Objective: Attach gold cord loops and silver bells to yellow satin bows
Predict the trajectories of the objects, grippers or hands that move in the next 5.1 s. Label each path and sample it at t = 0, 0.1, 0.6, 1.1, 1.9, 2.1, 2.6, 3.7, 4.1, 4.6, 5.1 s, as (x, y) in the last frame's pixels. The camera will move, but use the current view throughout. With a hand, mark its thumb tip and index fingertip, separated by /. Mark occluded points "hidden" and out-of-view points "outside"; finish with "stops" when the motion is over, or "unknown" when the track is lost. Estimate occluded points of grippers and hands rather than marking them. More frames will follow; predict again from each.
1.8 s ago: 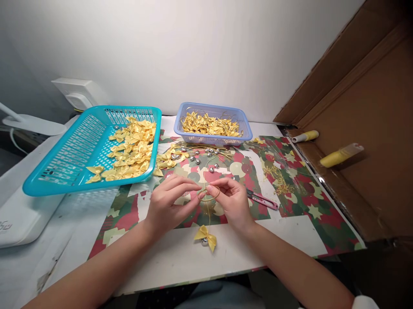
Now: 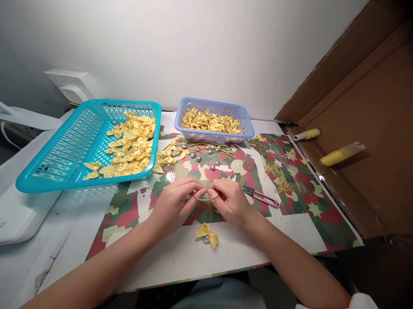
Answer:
yellow satin bow with silver bell and gold cord: (207, 235) (207, 235) (207, 235) (207, 235) (207, 235) (207, 235) (209, 235) (210, 228) (201, 189) (202, 202) (206, 192)
thin gold ring: (207, 195) (208, 194) (209, 193) (209, 191) (208, 197) (207, 199) (208, 199) (214, 190) (217, 184) (215, 191) (215, 191)
left hand: (204, 190)/(205, 198) (205, 193)/(207, 194) (203, 191)/(206, 192) (204, 193)/(205, 194) (202, 194)/(201, 201) (203, 194)/(201, 202) (204, 230)/(201, 219) (208, 220)/(203, 224) (201, 182)/(194, 176) (204, 193)/(201, 195) (206, 192)/(204, 191)

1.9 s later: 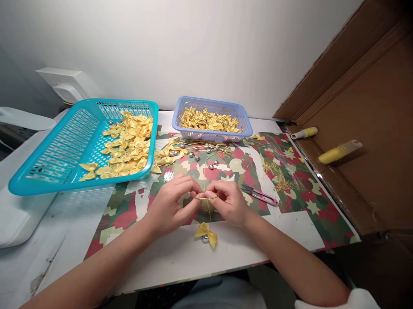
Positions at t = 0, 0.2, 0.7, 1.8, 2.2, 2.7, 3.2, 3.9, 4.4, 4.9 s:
yellow satin bow with silver bell and gold cord: (206, 234) (206, 234) (208, 234) (209, 228) (199, 188) (201, 201) (205, 191) (202, 190) (201, 191) (197, 193)
thin gold ring: (206, 197) (206, 199) (207, 199) (213, 189) (216, 184) (214, 190) (213, 190) (207, 194) (202, 193) (201, 195)
left hand: (201, 194)/(200, 201) (202, 194)/(200, 201) (204, 229)/(200, 219) (207, 219)/(203, 224) (200, 182)/(192, 176) (203, 193)/(199, 194) (205, 191)/(202, 191) (208, 193)/(195, 205) (200, 192)/(190, 206) (200, 198)/(191, 209)
right hand: (205, 193)/(210, 203) (207, 193)/(208, 204) (210, 194)/(211, 203) (214, 187)/(218, 197) (213, 186)/(212, 197) (212, 197)/(214, 208) (210, 192)/(209, 203) (209, 193)/(212, 203) (209, 192)/(215, 199) (204, 195)/(200, 197)

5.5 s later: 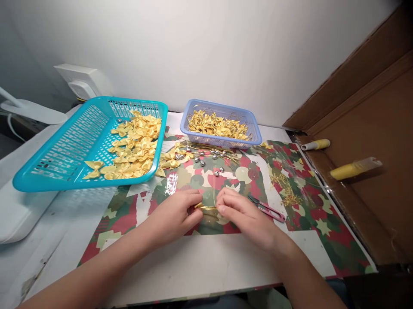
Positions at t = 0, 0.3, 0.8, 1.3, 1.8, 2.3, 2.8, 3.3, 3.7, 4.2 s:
yellow satin bow with silver bell and gold cord: (201, 207) (193, 194) (186, 178) (184, 179) (200, 189) (199, 187) (204, 194) (210, 211) (209, 212) (198, 194)
thin gold ring: (207, 208) (202, 192) (191, 180) (188, 185) (199, 201) (193, 193) (197, 199) (203, 220) (199, 218) (188, 191)
left hand: (199, 208)/(191, 218) (193, 195)/(185, 202) (188, 176)/(182, 188) (185, 180)/(182, 193) (195, 192)/(196, 201) (198, 188)/(194, 201) (204, 193)/(198, 205) (211, 211)/(210, 223) (208, 209)/(197, 224) (199, 191)/(191, 198)
right hand: (219, 206)/(226, 220) (258, 190)/(262, 204) (262, 192)/(265, 204) (275, 179)/(270, 198) (220, 185)/(215, 190) (219, 195)/(217, 206) (210, 199)/(211, 208) (207, 201)/(210, 209) (266, 161)/(270, 163) (252, 173)/(243, 173)

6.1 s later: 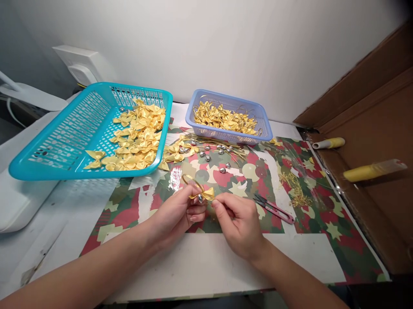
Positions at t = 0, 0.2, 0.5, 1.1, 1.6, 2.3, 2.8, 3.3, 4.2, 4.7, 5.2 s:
left hand: (203, 192)/(197, 195) (203, 194)/(194, 198) (204, 194)/(195, 197) (204, 192)/(196, 194) (205, 194)/(192, 200) (205, 196)/(191, 202) (206, 195)/(191, 202) (206, 196)/(192, 202) (207, 196)/(189, 205) stops
right hand: (217, 202)/(219, 219) (216, 203)/(217, 219) (216, 201)/(215, 216) (217, 201)/(216, 215) stops

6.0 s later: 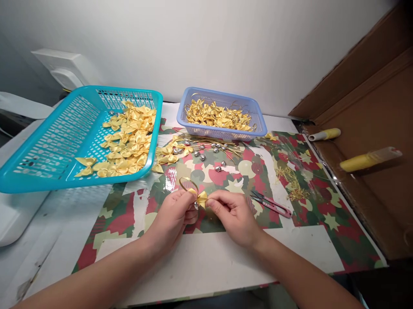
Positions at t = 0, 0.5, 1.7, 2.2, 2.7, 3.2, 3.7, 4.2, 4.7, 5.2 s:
yellow satin bow with silver bell and gold cord: (200, 200) (201, 198) (205, 196) (204, 188) (204, 181) (204, 182) (202, 183) (209, 194) (208, 190) (210, 191)
thin gold ring: (188, 186) (191, 185) (203, 195) (202, 190) (199, 184) (200, 182) (200, 180) (201, 191) (196, 188) (197, 188)
left hand: (201, 196)/(184, 207) (202, 196)/(187, 208) (203, 195)/(195, 212) (200, 186)/(199, 203) (201, 179)/(203, 188) (203, 180)/(199, 193) (199, 183)/(192, 193) (212, 196)/(208, 191) (207, 191)/(201, 193) (206, 194)/(203, 197)
right hand: (209, 201)/(209, 214) (206, 199)/(205, 213) (215, 201)/(209, 195) (246, 196)/(238, 202) (328, 210)/(342, 219) outside (350, 176)/(365, 171) (218, 198)/(212, 197) (216, 201)/(218, 209) (216, 202)/(218, 212)

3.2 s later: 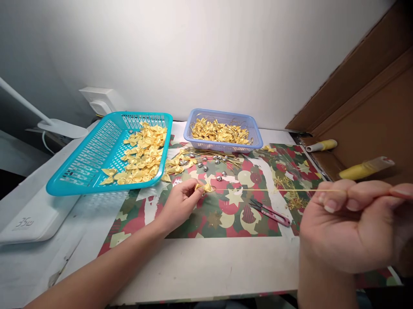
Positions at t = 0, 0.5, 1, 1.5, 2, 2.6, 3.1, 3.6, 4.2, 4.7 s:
yellow satin bow with silver bell and gold cord: (205, 187) (203, 189) (210, 200) stops
left hand: (205, 187)/(201, 199) (201, 191)/(195, 199) (212, 202)/(209, 198) (208, 197)/(203, 199) (207, 200)/(205, 202) (205, 197)/(202, 202) (204, 200)/(203, 205) (205, 200)/(204, 204) (208, 199)/(204, 199) (209, 199)/(207, 204)
right hand: (384, 187)/(398, 193) (317, 180)/(323, 175) (218, 204)/(213, 203) (216, 206)/(218, 214) (216, 208)/(218, 217) (215, 207)/(217, 217) (216, 208)/(218, 216) (214, 207)/(215, 215) stops

